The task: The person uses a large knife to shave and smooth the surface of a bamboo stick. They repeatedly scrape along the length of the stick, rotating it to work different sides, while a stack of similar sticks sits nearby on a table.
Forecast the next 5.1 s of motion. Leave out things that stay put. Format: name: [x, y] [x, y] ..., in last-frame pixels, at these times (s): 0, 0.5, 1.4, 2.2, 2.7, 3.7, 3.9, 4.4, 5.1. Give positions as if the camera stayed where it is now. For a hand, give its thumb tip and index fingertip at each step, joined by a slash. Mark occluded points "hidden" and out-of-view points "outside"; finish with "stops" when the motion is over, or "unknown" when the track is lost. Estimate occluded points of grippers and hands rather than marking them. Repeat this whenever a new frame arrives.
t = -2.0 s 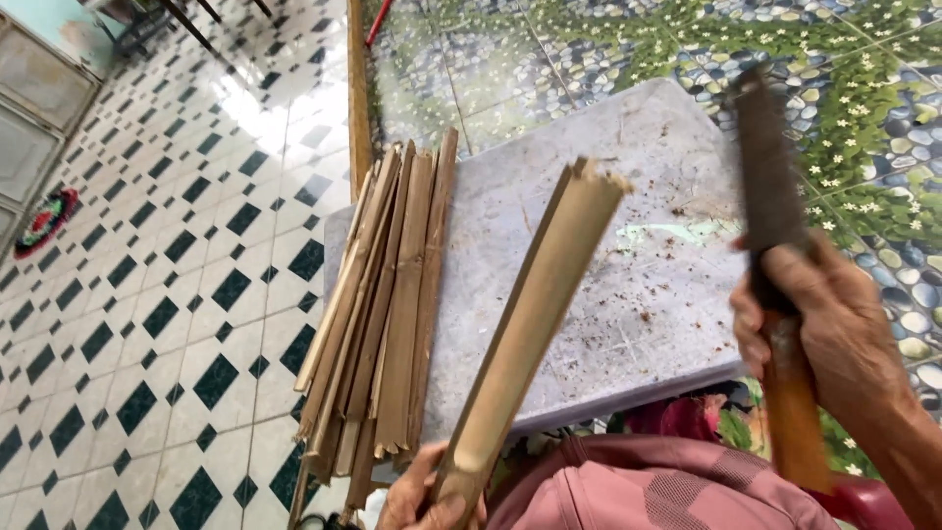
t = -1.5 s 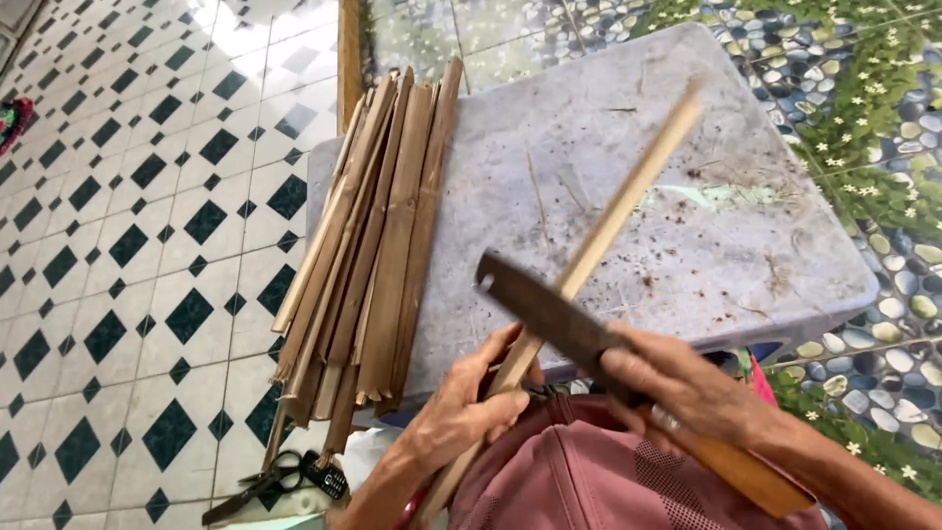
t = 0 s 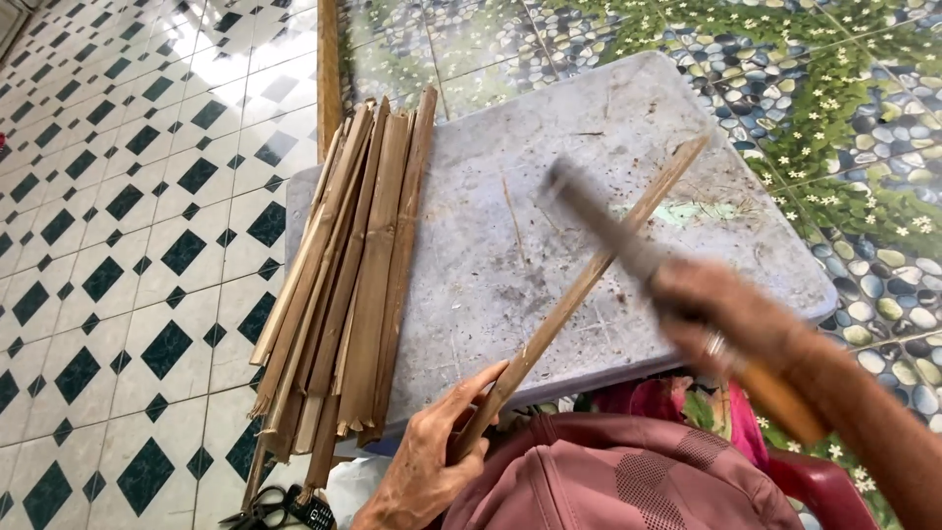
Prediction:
large knife with wooden handle: [659, 283] [651, 312] [633, 304] [639, 280] [607, 335] [622, 326] [620, 318] [591, 374] [621, 293]
split bamboo stick: [536, 347] [527, 352] [498, 359] [502, 336] [521, 331] [501, 343] [493, 329] [503, 341] [509, 320]
left hand: [475, 446]/[503, 359] [469, 451]/[499, 368] [482, 427]/[506, 393] [479, 403]/[467, 337] [475, 414]/[480, 350] [484, 410]/[499, 391] [472, 400]/[497, 365] [485, 425]/[506, 368] [470, 398]/[469, 324]
right hand: [661, 272]/[646, 308] [654, 286]/[637, 312] [622, 313]/[617, 346] [625, 256]/[610, 237] [603, 313]/[591, 336] [611, 309]/[604, 311] [601, 305]/[612, 324] [580, 367]/[572, 387] [608, 270]/[585, 253]

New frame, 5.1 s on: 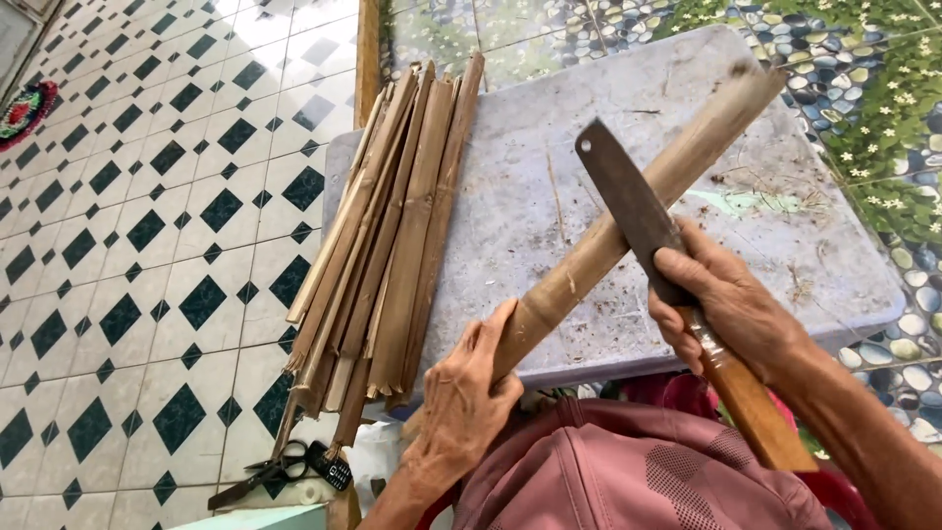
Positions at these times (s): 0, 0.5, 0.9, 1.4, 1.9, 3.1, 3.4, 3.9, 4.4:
large knife with wooden handle: [674, 283] [657, 316] [667, 321] [702, 294] [734, 270] [754, 243] [675, 312] [673, 351] [685, 323]
split bamboo stick: [549, 302] [539, 324] [540, 328] [532, 339] [529, 335] [536, 346] [525, 255] [407, 226] [484, 274]
left hand: [503, 376]/[508, 302] [507, 374]/[510, 331] [500, 385]/[507, 346] [494, 393]/[504, 356] [481, 400]/[489, 365] [506, 408]/[533, 409] [508, 335]/[542, 303] [470, 234]/[470, 206] [532, 273]/[543, 293]
right hand: [663, 258]/[637, 238] [629, 310]/[609, 303] [656, 306]/[620, 294] [695, 275]/[682, 297] [717, 251]/[699, 268] [734, 222]/[709, 237] [660, 289]/[611, 252] [660, 332]/[629, 301] [672, 313]/[655, 276]

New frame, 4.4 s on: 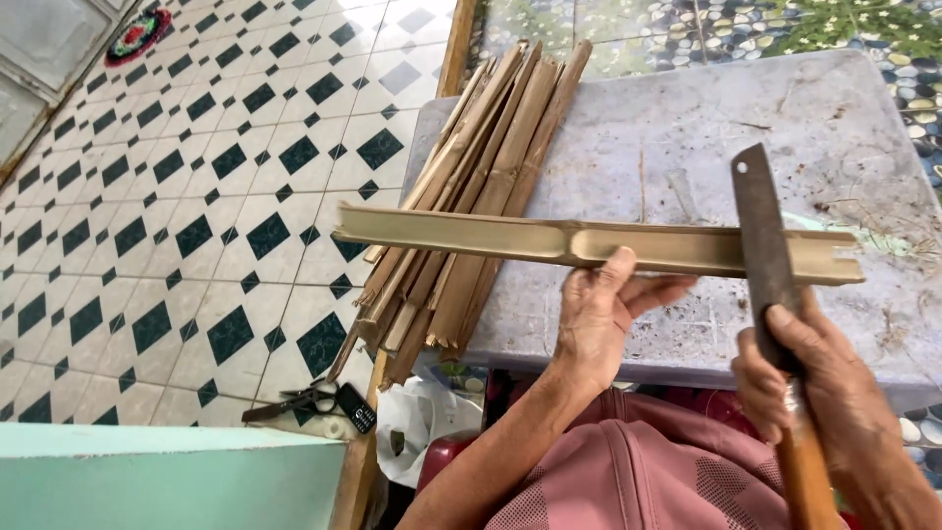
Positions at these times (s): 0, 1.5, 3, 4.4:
large knife with wooden handle: [779, 331] [898, 245] [804, 313] [768, 300]
split bamboo stick: [580, 243] [684, 298] [658, 282] [665, 280]
left hand: [630, 251]/[638, 272] [599, 392]/[641, 368] [572, 350]/[593, 334] [619, 354]/[597, 306]
right hand: [769, 318]/[754, 280] [886, 231]/[875, 230] [779, 295]/[773, 313] [756, 288]/[747, 298]

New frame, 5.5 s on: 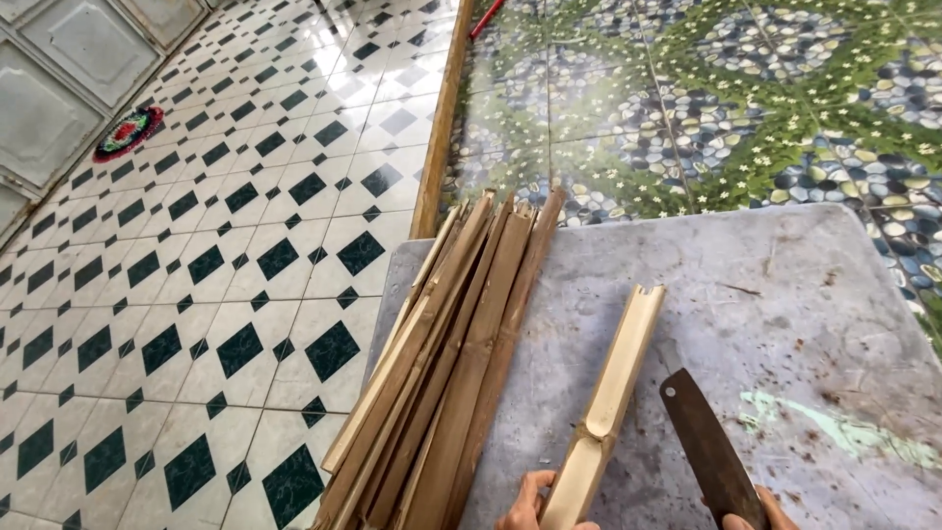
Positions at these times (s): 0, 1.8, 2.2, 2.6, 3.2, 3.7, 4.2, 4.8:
large knife with wooden handle: hidden [713, 495] [716, 498] [718, 463] outside outside outside outside
split bamboo stick: [595, 436] [602, 451] [604, 445] [610, 427] [618, 442] [602, 493] outside outside
left hand: [605, 511]/[560, 484] [583, 498]/[572, 497] [598, 520]/[564, 482] [610, 504]/[570, 466] outside/[558, 480] outside/[526, 518] outside outside

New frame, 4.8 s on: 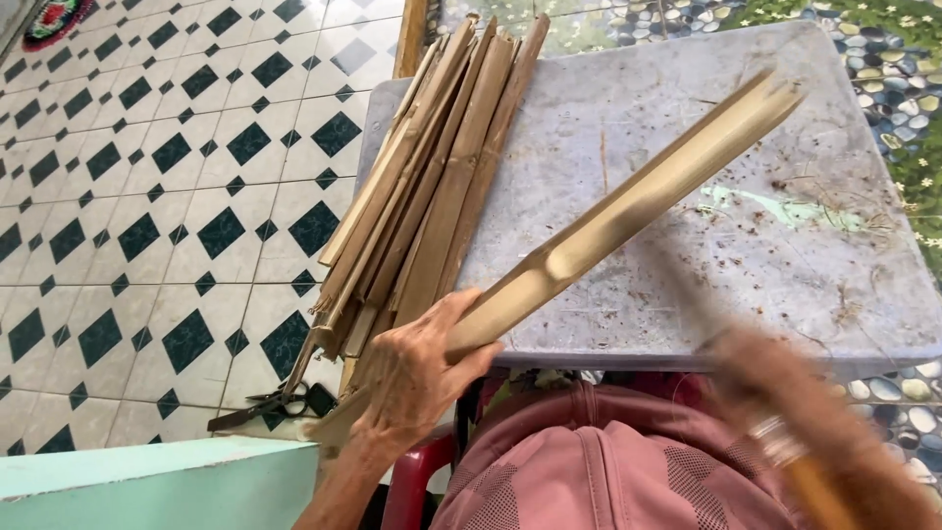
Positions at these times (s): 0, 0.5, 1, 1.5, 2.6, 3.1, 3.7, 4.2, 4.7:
large knife with wooden handle: [736, 368] [788, 353] [921, 306] [711, 304] [734, 293] [739, 309] [737, 313] [745, 309] [745, 323]
split bamboo stick: [548, 268] [541, 284] [520, 306] [570, 288] [584, 289] [622, 313] [616, 314] [613, 307] [595, 305]
left hand: [496, 347]/[473, 292] [499, 352]/[476, 301] [485, 377]/[459, 319] [537, 349]/[518, 287] [556, 339]/[542, 279] unknown
right hand: [749, 339]/[741, 362] [755, 337]/[746, 355] [894, 274]/[881, 290] [702, 284]/[689, 210] [727, 273]/[704, 226] [720, 280]/[713, 274] [717, 289]/[715, 279] [726, 281]/[717, 280] [739, 300]/[717, 287]

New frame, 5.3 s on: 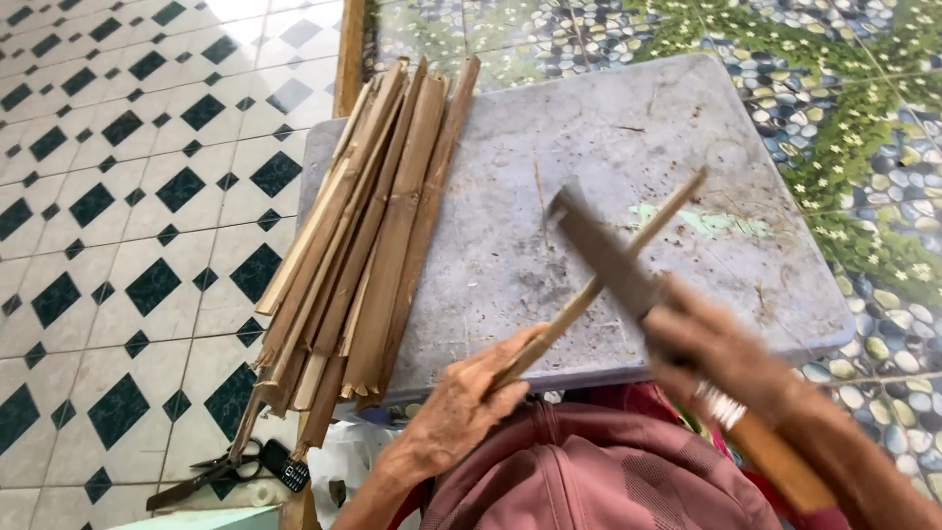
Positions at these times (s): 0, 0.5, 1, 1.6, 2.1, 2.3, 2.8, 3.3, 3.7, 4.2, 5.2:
large knife with wooden handle: [670, 342] [731, 292] [624, 352] [635, 340] [742, 247] [633, 350] [613, 360] [619, 346] [637, 337] [651, 309] [606, 353]
split bamboo stick: [533, 350] [498, 353] [510, 356] [508, 360] [494, 368] [506, 352] [501, 343] [494, 344] [491, 360] stops
left hand: [526, 387]/[542, 322] [498, 381]/[514, 330] [511, 380]/[525, 323] [506, 387]/[517, 327] [494, 395]/[514, 349] [499, 375]/[519, 352] [508, 359]/[520, 341] [506, 361]/[505, 365] [496, 376]/[503, 376] [493, 381]/[502, 374] [486, 376]/[495, 311]
right hand: [647, 329]/[625, 326] [714, 277]/[694, 277] [610, 336]/[586, 333] [629, 313]/[612, 324] [725, 224]/[696, 224] [630, 334]/[620, 305] [603, 351]/[577, 334] [609, 338]/[598, 340] [631, 311]/[616, 320] [649, 294]/[633, 306] [595, 343]/[598, 358]

